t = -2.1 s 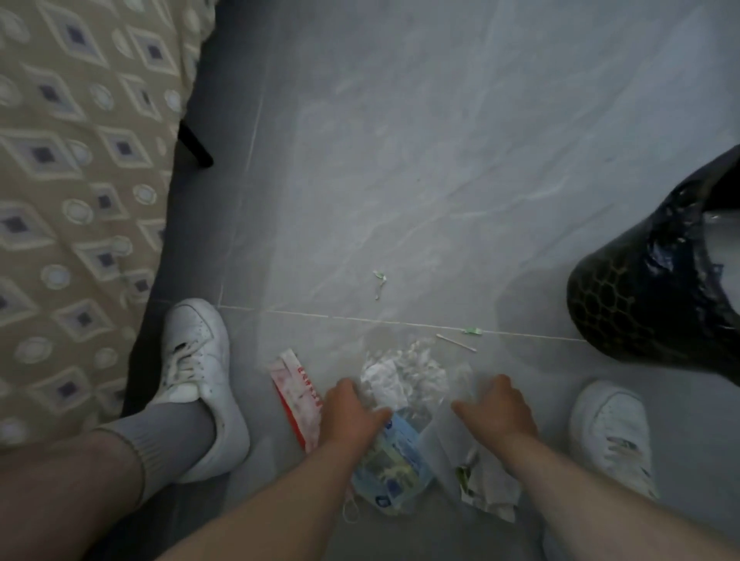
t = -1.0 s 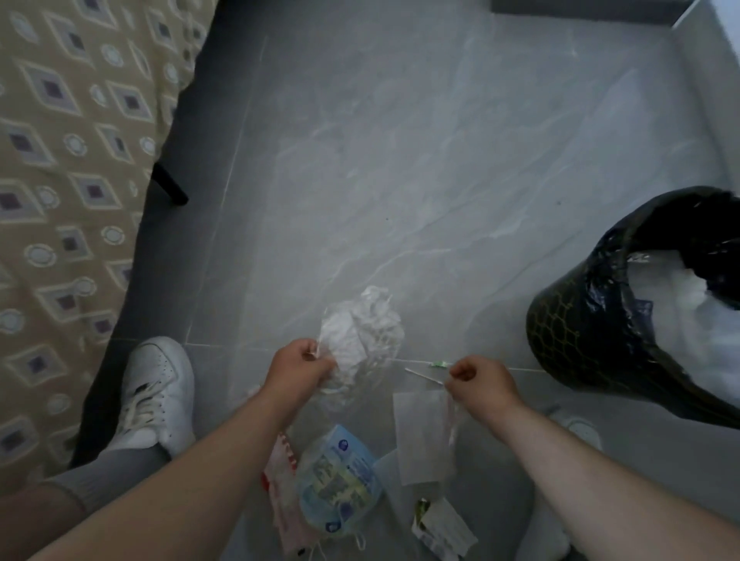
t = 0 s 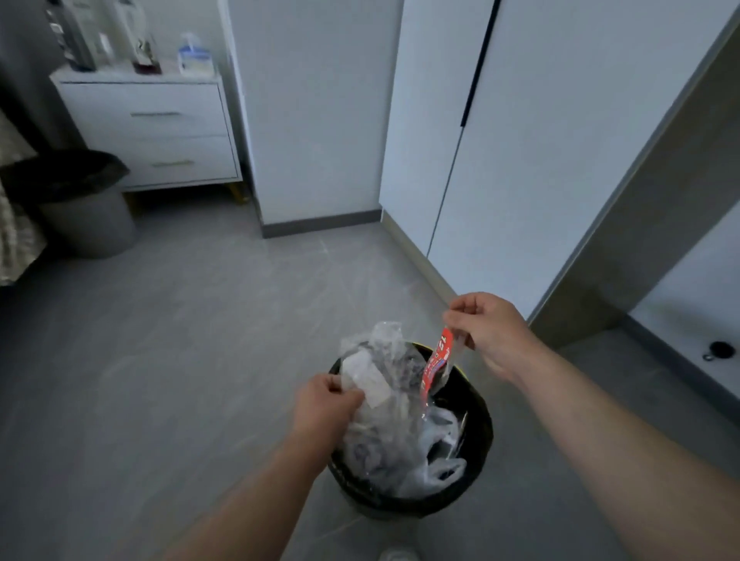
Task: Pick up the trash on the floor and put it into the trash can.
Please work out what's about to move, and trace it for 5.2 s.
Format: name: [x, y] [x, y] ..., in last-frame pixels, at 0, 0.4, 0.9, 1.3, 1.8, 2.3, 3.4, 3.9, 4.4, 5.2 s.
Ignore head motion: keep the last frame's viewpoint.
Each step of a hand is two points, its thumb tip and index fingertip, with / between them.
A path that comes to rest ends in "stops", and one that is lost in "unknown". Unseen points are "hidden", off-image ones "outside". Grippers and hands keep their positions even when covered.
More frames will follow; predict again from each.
crumpled clear plastic bag: [382, 387] [394, 424] [387, 411] [389, 407] [381, 440] stops
long red and white wrapper: outside outside outside outside outside outside outside outside [170, 388] [412, 408]
translucent plastic sleeve: outside outside outside outside outside outside outside outside [267, 390] [452, 345]
left hand: [359, 395]/[357, 404] [375, 414]/[344, 369] [374, 468]/[331, 382] [368, 467]/[335, 385] [160, 533]/[154, 495] outside outside outside [182, 388]/[186, 388] [388, 400]/[357, 351]
right hand: [443, 320]/[449, 311] [436, 325]/[441, 316] [374, 444]/[367, 410] [369, 460]/[368, 433] [226, 487]/[225, 487] outside outside [221, 556]/outside [268, 375]/[288, 384] [453, 328]/[471, 338]

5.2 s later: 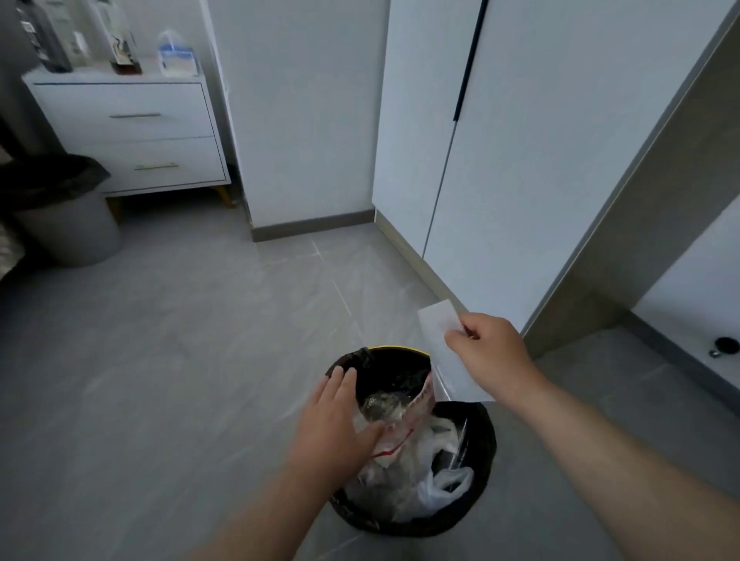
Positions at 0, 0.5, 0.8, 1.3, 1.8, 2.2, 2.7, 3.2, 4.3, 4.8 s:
translucent plastic sleeve: [451, 353] [380, 431] [362, 432] [373, 436] [373, 436] [373, 436] [373, 436] [373, 436] [373, 436] hidden
blue tissue packet wrapper: outside outside outside outside outside outside outside outside [415, 408] [374, 437]
left hand: [384, 414]/[349, 360] [365, 480]/[322, 388] [360, 487]/[323, 393] [120, 559]/[114, 515] outside outside outside outside [384, 430]/[358, 383] [381, 498]/[329, 394]
right hand: [452, 334]/[472, 345] [354, 488]/[366, 454] [367, 480]/[368, 471] [199, 506]/[199, 511] outside outside outside outside/[209, 559] [429, 386]/[413, 354] [373, 476]/[369, 406]

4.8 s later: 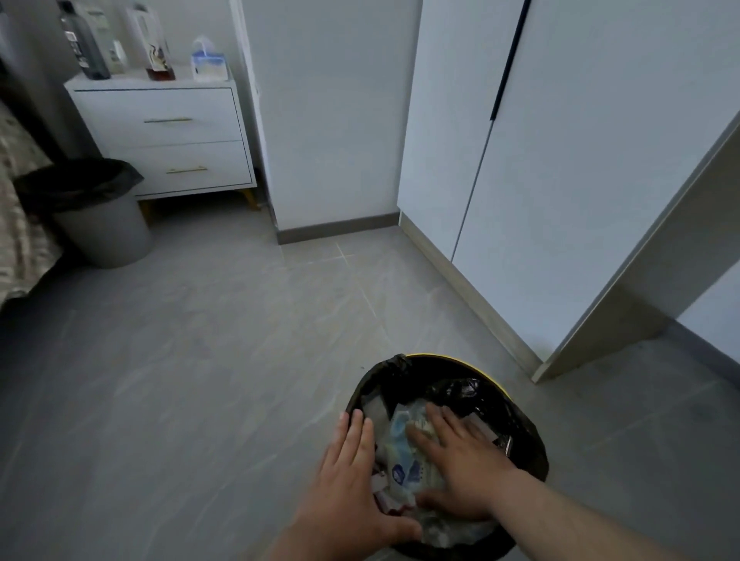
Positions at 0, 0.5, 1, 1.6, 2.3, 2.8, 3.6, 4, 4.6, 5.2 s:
blue tissue packet wrapper: [410, 451] [403, 450] [433, 427] stops
pink face mask: outside outside outside outside outside outside [430, 443] hidden hidden hidden
white-green paper packaging with clear sleeve: outside outside outside outside outside [244, 507] [482, 377] [432, 467] [393, 463] [419, 462]
left hand: [429, 522]/[367, 405] [407, 510]/[359, 403] outside outside outside outside [426, 446]/[403, 403] [433, 521]/[359, 409] [433, 512]/[364, 410] [331, 397]/[310, 365]
right hand: [413, 494]/[406, 418] [392, 487]/[390, 423] outside outside outside [232, 513]/[246, 496] [477, 371]/[487, 373] [429, 460]/[439, 387] [415, 517]/[400, 450] [369, 386]/[363, 362]

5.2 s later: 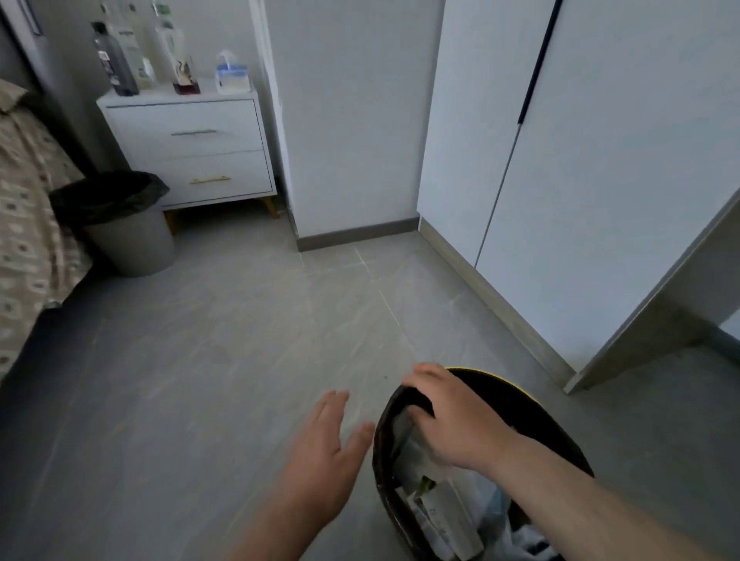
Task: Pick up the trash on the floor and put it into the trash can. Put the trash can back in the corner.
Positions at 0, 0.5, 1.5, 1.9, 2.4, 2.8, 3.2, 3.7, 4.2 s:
black trash can with liner: [480, 474] [469, 481] [586, 242] hidden hidden hidden hidden hidden outside
left hand: [367, 414]/[343, 380] [392, 394]/[398, 401] [419, 185]/[422, 187] unknown
right hand: [405, 403]/[397, 377] [461, 357]/[455, 345] outside unknown

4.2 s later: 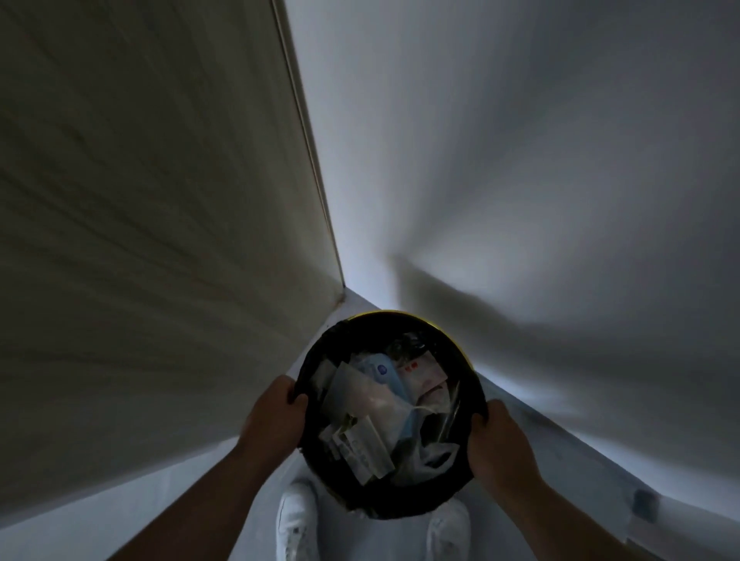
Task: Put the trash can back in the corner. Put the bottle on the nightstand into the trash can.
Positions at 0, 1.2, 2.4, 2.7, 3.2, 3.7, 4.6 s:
black trash can with liner: [390, 413] [360, 373] [360, 373] hidden hidden hidden hidden
left hand: [300, 394]/[297, 403] [315, 343]/[297, 328] unknown
right hand: [479, 410]/[476, 425] [409, 356]/[418, 349] unknown

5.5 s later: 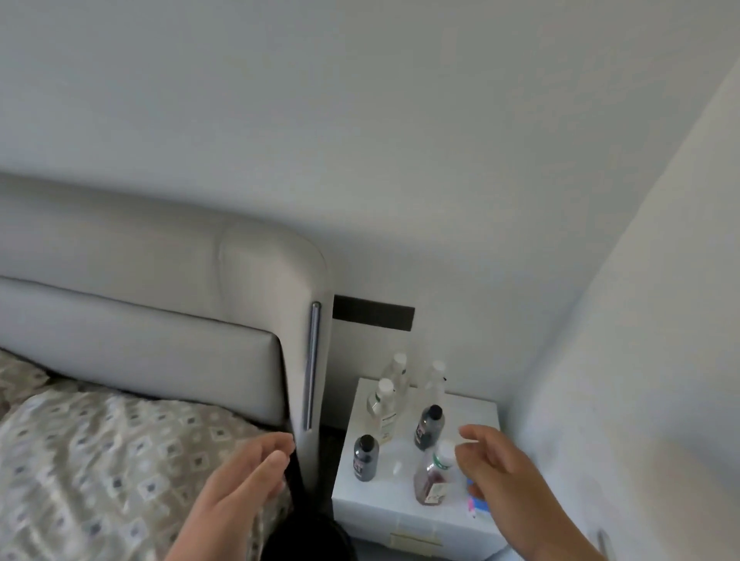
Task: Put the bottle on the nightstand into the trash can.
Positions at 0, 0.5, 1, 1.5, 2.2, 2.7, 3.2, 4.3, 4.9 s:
dark bottle with black cap: [365, 458] [365, 458] [370, 450] [289, 530] hidden hidden hidden hidden hidden
small white-capped vial: [397, 468] [397, 468] [397, 468] [342, 512] [322, 555] [313, 559] outside hidden hidden
empty clear bottle with white cap: [382, 411] [382, 411] [382, 411] [382, 411] [382, 411] [382, 411] [382, 411] [382, 411] [363, 426]
left hand: [291, 470]/[302, 444] [353, 450]/[346, 440] [385, 457]/[363, 421] [309, 524]/[289, 494] outside/[294, 555] outside outside [406, 419]/[366, 392] [382, 427]/[361, 409]
right hand: [454, 457]/[448, 444] [395, 490]/[405, 469] [386, 478]/[405, 464] [335, 510]/[335, 517] [317, 558]/outside outside outside [464, 498]/[456, 494] [410, 472]/[429, 445]

